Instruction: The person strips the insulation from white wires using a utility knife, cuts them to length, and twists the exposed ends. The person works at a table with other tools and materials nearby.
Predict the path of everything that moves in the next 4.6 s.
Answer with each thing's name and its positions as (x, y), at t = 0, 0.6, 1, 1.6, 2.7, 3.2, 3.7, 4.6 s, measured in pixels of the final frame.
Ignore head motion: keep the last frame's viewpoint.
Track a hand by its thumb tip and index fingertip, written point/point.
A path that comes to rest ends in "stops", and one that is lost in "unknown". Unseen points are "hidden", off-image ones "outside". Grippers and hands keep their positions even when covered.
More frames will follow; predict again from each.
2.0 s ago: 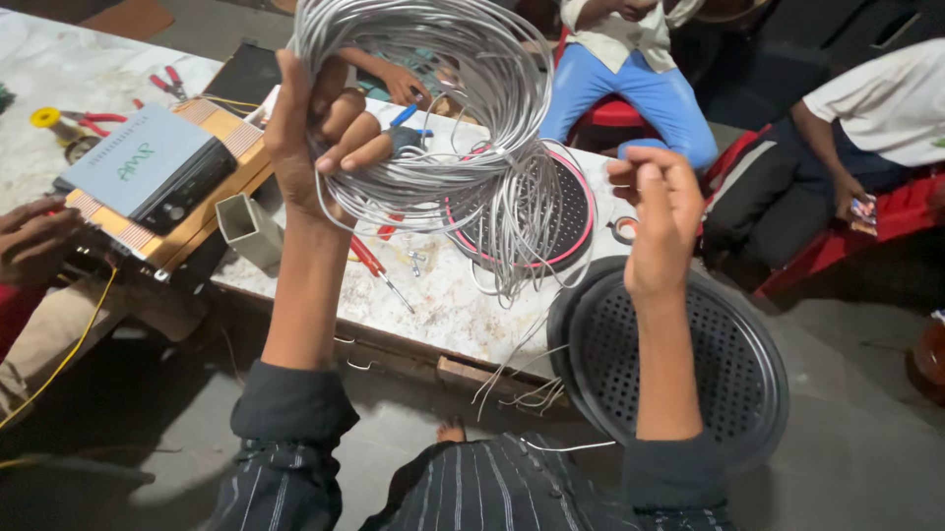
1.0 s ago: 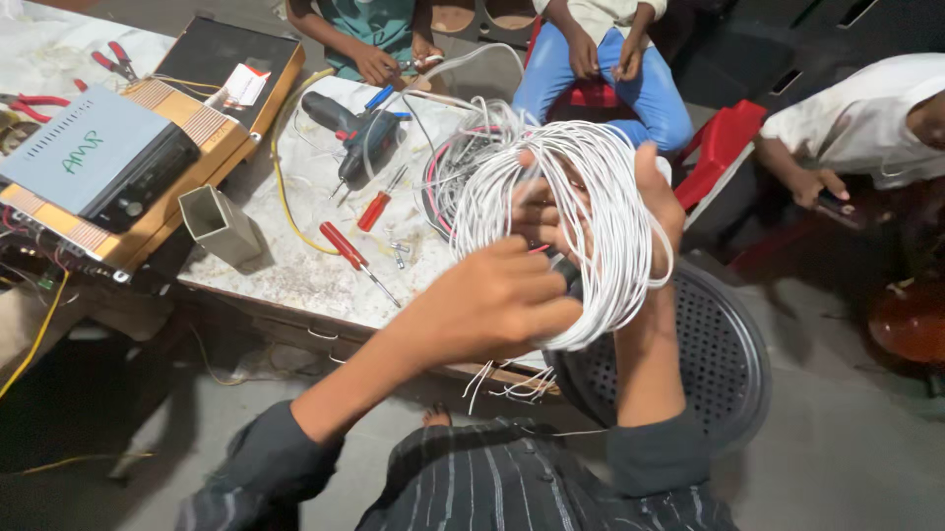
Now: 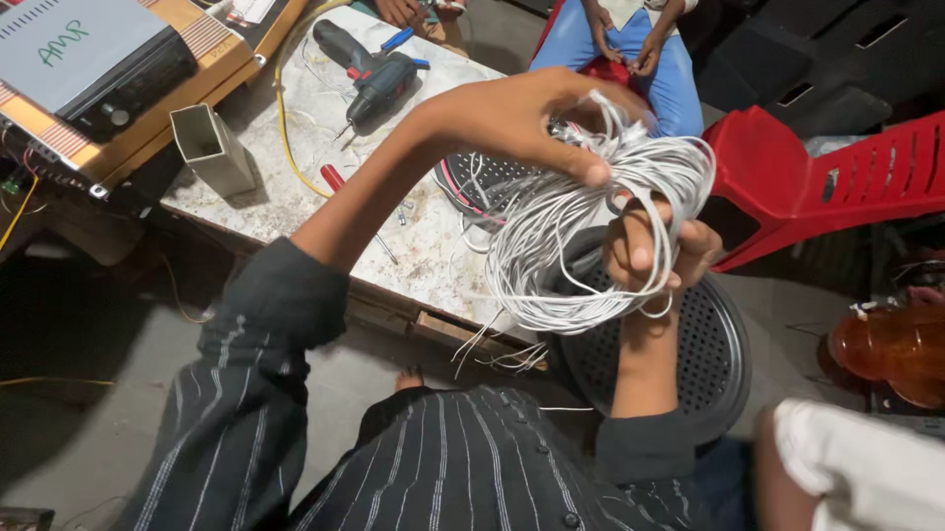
coil of white wire: (594, 229) (563, 212) (507, 190) (487, 178) (501, 165) (518, 135) (502, 164) (435, 146)
left hand: (601, 184)/(631, 125) (612, 129)/(596, 150) (544, 102)/(551, 119) (512, 132)/(505, 143) (524, 102)/(498, 66) (515, 157)/(527, 96) (511, 188)/(528, 186) (534, 289)/(539, 287)
right hand: (693, 228)/(644, 255) (645, 171)/(619, 158) (625, 192)/(594, 194) (745, 210)/(721, 177) outside/(944, 327) (932, 353)/(906, 376) outside/(925, 413) (531, 296)/(521, 279)

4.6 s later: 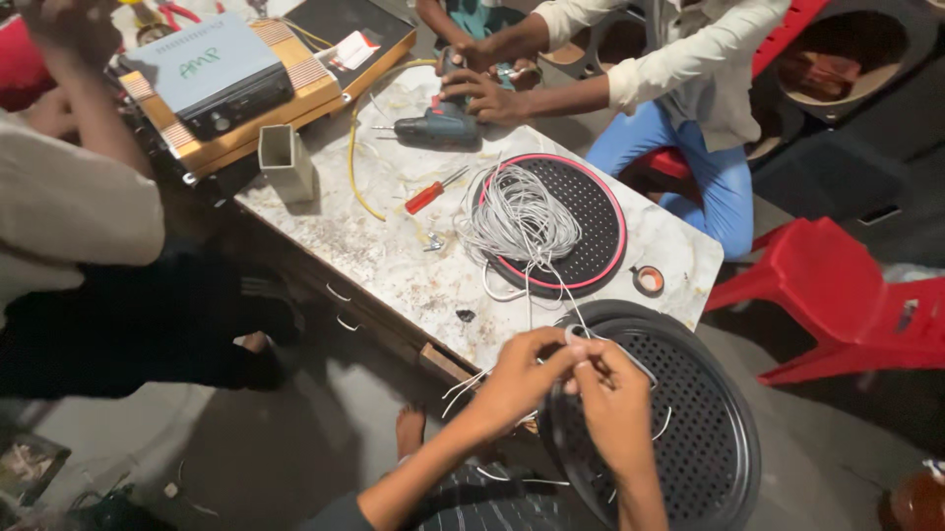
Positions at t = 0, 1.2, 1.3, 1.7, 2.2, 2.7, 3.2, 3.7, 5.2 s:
wire stripper with red and blue handles: hidden hidden hidden (499, 81) (610, 225) (556, 405) (513, 384) (451, 436) (251, 515)
left hand: (581, 348)/(585, 347) (221, 210)/(248, 212) (217, 221)/(245, 219) (211, 212)/(234, 210) (307, 176)/(337, 176) (452, 63)/(457, 66) (435, 161)/(461, 170) (251, 358)/(280, 349) (216, 508)/(195, 447)
right hand: (575, 354)/(567, 336) (472, 90)/(493, 97) (468, 85)/(489, 86) (502, 88)/(499, 90) (596, 219)/(580, 217) (574, 397)/(537, 398) (509, 377)/(496, 383) (439, 442)/(429, 444) outside/(252, 498)

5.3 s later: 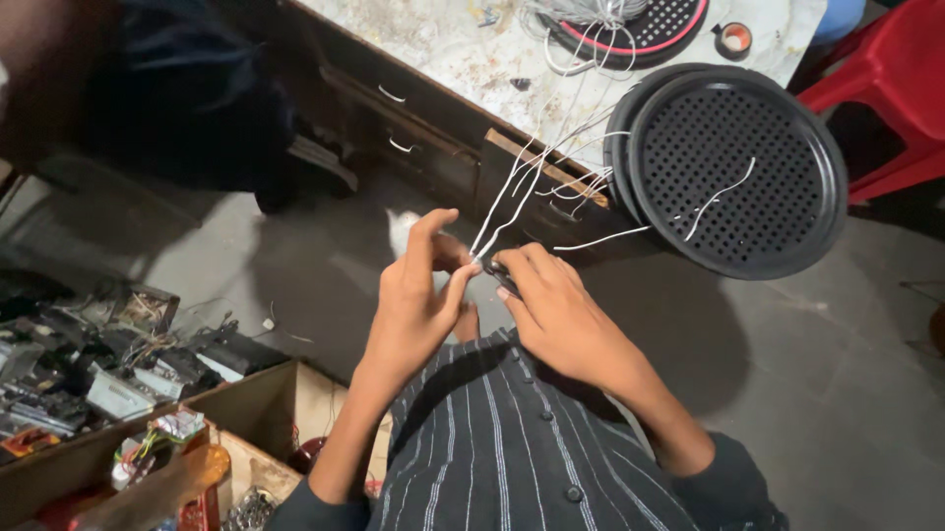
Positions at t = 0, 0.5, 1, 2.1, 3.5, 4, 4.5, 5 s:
wire stripper with red and blue handles: (503, 277) (612, 242) (709, 146) (666, 124) (603, 20) (600, 32) (604, 84) (620, 266)
short length of white wire: hidden hidden hidden hidden hidden hidden (569, 54) (541, 243)
left hand: (467, 266)/(452, 212) (397, 215)/(394, 219) (378, 131)/(382, 140) (540, 81)/(536, 80) (587, 19)/(588, 27) (584, 22)/(586, 28) (524, 6)/(527, 8) (430, 152)/(433, 152)
right hand: (504, 296)/(499, 264) (605, 254)/(605, 228) (705, 155)/(701, 143) (671, 132)/(652, 122) (610, 43)/(611, 48) (600, 50)/(608, 54) (596, 96)/(571, 93) (611, 275)/(605, 279)

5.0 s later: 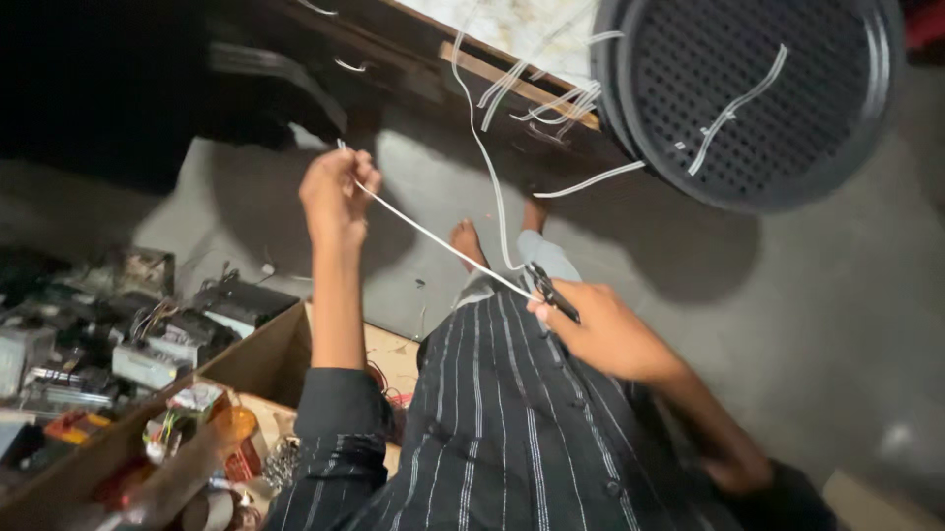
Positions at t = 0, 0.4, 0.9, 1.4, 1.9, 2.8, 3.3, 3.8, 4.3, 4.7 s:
coil of white wire: outside outside outside outside outside outside outside (423, 183) (527, 433) outside
wire stripper with red and blue handles: (552, 296) (551, 383) (572, 383) (581, 378) (544, 223) (505, 137) outside hidden hidden hidden
short length of white wire: (472, 263) (514, 334) (523, 348) (520, 277) (471, 210) (454, 175) (398, 330) (473, 516) outside outside
left hand: (343, 159)/(348, 157) (471, 194)/(478, 195) (483, 190)/(490, 190) (469, 136)/(469, 137) (461, 157)/(462, 161) (449, 162)/(449, 169) (360, 310)/(361, 311) (423, 530)/(426, 530) outside outside
right hand: (539, 313)/(539, 309) (537, 391)/(534, 372) (556, 395)/(550, 377) (568, 392)/(561, 370) (543, 239)/(533, 222) (493, 136)/(493, 140) outside (510, 151)/(526, 123) (527, 405)/(539, 393) outside

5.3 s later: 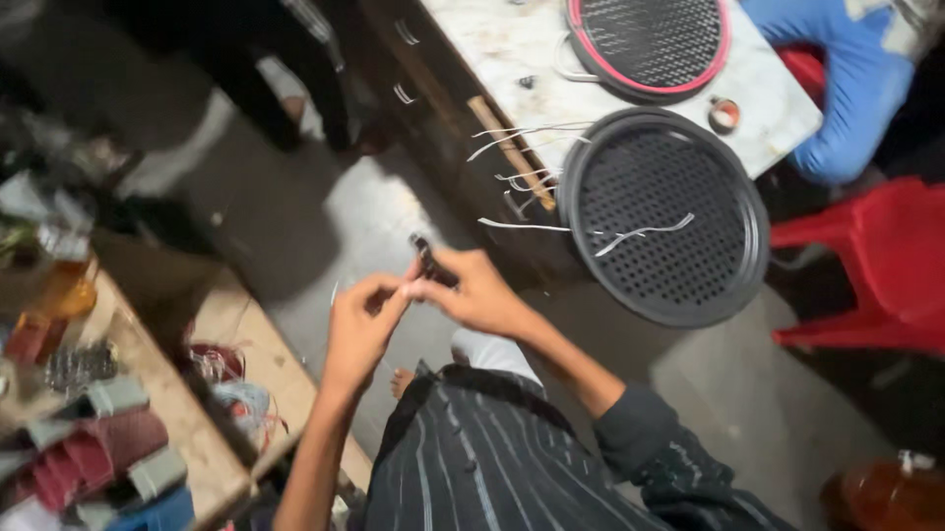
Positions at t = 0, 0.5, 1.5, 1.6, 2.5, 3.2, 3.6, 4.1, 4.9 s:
wire stripper with red and blue handles: (433, 267) (860, 55) (606, 121) (585, 118) (632, 22) (609, 55) (603, 60) (643, 60) (470, 28)
short length of white wire: (396, 289) (638, 68) outside outside outside outside outside outside outside
left hand: (409, 293)/(411, 297) (491, 96)/(484, 118) outside outside outside outside outside outside outside
right hand: (409, 285)/(410, 278) (821, 32)/(824, 46) (609, 76)/(600, 86) (587, 78)/(579, 90) (625, 2)/outside (610, 36)/(588, 31) (615, 26)/(585, 19) (632, 50)/(626, 49) outside

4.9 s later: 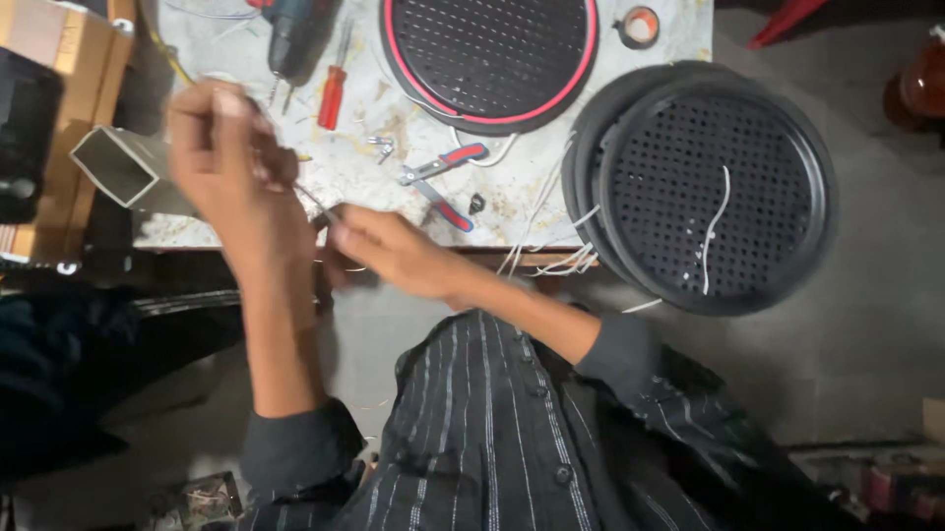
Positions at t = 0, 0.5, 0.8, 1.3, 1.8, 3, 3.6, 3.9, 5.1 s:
wire stripper with red and blue handles: (436, 180) (436, 180) (436, 180) (436, 180) (436, 180) (316, 99) (310, 90) (272, 62) (791, 189)
short length of white wire: (307, 198) (330, 160) (343, 160) (386, 175) (392, 175) (385, 116) (372, 134) (356, 117) (548, 284)
left hand: (243, 112)/(242, 121) (200, 94)/(201, 94) (217, 123)/(213, 123) (244, 160)/(235, 162) (246, 130)/(237, 132) (330, 127)/(337, 101) (328, 130)/(333, 111) (308, 109)/(311, 78) (577, 183)/(575, 180)
right hand: (342, 236)/(331, 252) (445, 222)/(440, 227) (459, 194)/(456, 192) (573, 209)/(561, 202) (695, 219)/(689, 217) (427, 111)/(430, 105) (393, 136)/(381, 126) (378, 136)/(383, 113) (833, 191)/(815, 155)

